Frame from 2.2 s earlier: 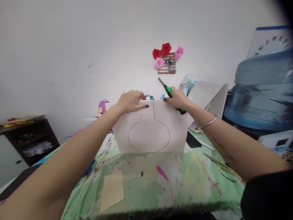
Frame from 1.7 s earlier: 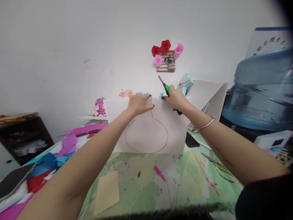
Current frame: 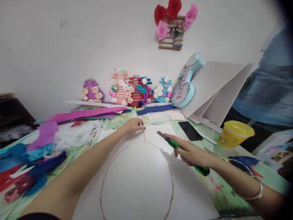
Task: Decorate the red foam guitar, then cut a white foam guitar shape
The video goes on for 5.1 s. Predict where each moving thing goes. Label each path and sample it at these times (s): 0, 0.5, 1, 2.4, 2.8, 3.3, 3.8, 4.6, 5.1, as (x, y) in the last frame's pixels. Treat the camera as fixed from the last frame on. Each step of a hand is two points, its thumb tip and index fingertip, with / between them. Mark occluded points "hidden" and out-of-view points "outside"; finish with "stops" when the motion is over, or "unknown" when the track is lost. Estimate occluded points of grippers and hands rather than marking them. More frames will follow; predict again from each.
green and black utility knife: (181, 151) (167, 146) (161, 148) (161, 148) (161, 147) (162, 148) (163, 149) (164, 151) (165, 153)
left hand: (145, 127)/(142, 126) (145, 161)/(146, 152) (145, 161)/(148, 152) (145, 160)/(146, 150) stops
right hand: (176, 149)/(166, 134) (166, 147)/(152, 140) (160, 147)/(149, 142) (161, 147)/(149, 144) (163, 145)/(149, 144) (164, 146)/(150, 144) (163, 148)/(151, 144) (163, 150)/(152, 145) (165, 151)/(153, 145)

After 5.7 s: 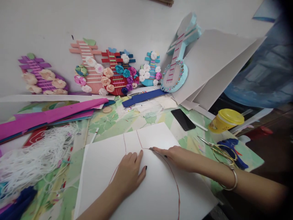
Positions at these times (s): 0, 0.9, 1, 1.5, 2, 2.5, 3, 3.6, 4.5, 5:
green and black utility knife: (167, 157) (173, 163) (174, 164) (177, 168) (180, 173) (183, 179) (185, 186) (196, 212) outside outside
right hand: (167, 155)/(154, 148) (175, 161)/(160, 151) (175, 161)/(161, 151) (178, 165)/(163, 153) (181, 171)/(168, 156) (185, 177)/(170, 159) (187, 185)/(173, 163) (189, 197)/(177, 169) outside/(185, 187) outside/(186, 201)

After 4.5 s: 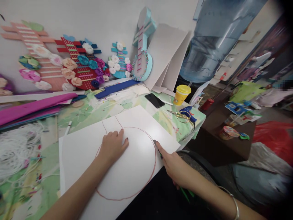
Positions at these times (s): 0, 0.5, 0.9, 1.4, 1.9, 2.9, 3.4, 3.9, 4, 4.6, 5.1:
white foam board with guitar outline: (122, 153) (122, 153) (122, 153) (122, 153) (119, 149) (105, 138) (97, 129) (95, 95) (97, 97) (54, 115) (67, 110)
green and black utility knife: (172, 172) (174, 185) (177, 201) (190, 148) (153, 114) (153, 81) (152, 81) (154, 84) (144, 94) (122, 97) (105, 91)
left hand: (126, 138)/(123, 131) (126, 138)/(122, 132) (126, 138)/(122, 132) (122, 137)/(121, 131) (85, 128)/(80, 128) (73, 80)/(63, 89) (65, 63)/(47, 65) (67, 17)/(57, 29) (77, 16)/(67, 41) outside/(24, 30) (38, 44)/(63, 39)
right hand: (166, 168)/(159, 141) (166, 183)/(161, 150) (161, 197)/(160, 159) (179, 147)/(178, 133) (142, 109)/(148, 108) (144, 86)/(149, 90) (141, 78)/(145, 83) (138, 79)/(143, 88) (131, 87)/(135, 96) (118, 98)/(117, 101) (108, 97)/(94, 83)

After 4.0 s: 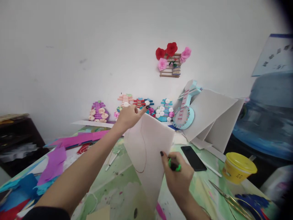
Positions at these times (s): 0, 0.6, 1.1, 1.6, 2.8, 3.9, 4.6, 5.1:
white foam board with guitar outline: (140, 147) (116, 152) (122, 150) (124, 149) stops
green and black utility knife: (174, 164) (156, 154) (146, 146) (146, 145) (145, 149) (147, 163) (142, 177) (139, 184)
left hand: (147, 108)/(138, 115) (120, 119)/(126, 114) (128, 123)/(137, 116) (131, 123)/(140, 114) stops
right hand: (164, 154)/(165, 161) (153, 155)/(151, 156) (147, 151)/(142, 138) (151, 155)/(142, 135) (150, 158)/(142, 136) (143, 156)/(140, 140) (137, 159)/(136, 145) (134, 166)/(136, 150)

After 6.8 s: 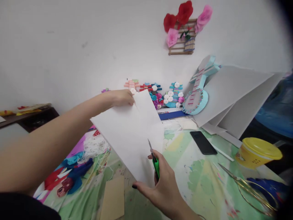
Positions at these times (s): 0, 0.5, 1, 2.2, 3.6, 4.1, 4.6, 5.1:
white foam board with guitar outline: (135, 131) (144, 124) (149, 123) (148, 121) (140, 163) stops
green and black utility knife: (156, 164) (196, 150) hidden (195, 129) (179, 149) (172, 149) (170, 150) (169, 150)
left hand: (134, 103)/(136, 102) (147, 93)/(142, 98) (141, 105)/(140, 97) (142, 105)/(138, 100) (114, 161)/(107, 166) (165, 159)/(164, 149) stops
right hand: (137, 184)/(150, 152) (184, 145)/(184, 144) unknown

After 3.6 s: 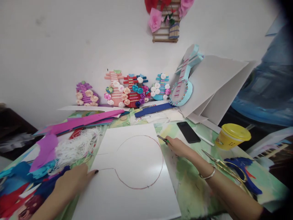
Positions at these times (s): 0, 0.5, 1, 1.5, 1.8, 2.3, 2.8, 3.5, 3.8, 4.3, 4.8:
green and black utility knife: (167, 142) (160, 143) (158, 144) (157, 143) (157, 143) (158, 144) (160, 145) (162, 147) (162, 148) (163, 149) (165, 152)
left hand: (96, 165)/(89, 172) (154, 153)/(152, 144) (153, 153)/(151, 143) stops
right hand: (168, 144)/(165, 143) (160, 143)/(152, 135) (159, 143)/(151, 136) (160, 144)/(150, 137) (159, 143)/(150, 137) (160, 144)/(150, 137) (161, 145)/(152, 138) (165, 147)/(155, 139) (165, 149)/(155, 139) (168, 152)/(157, 140) (168, 154)/(159, 142)

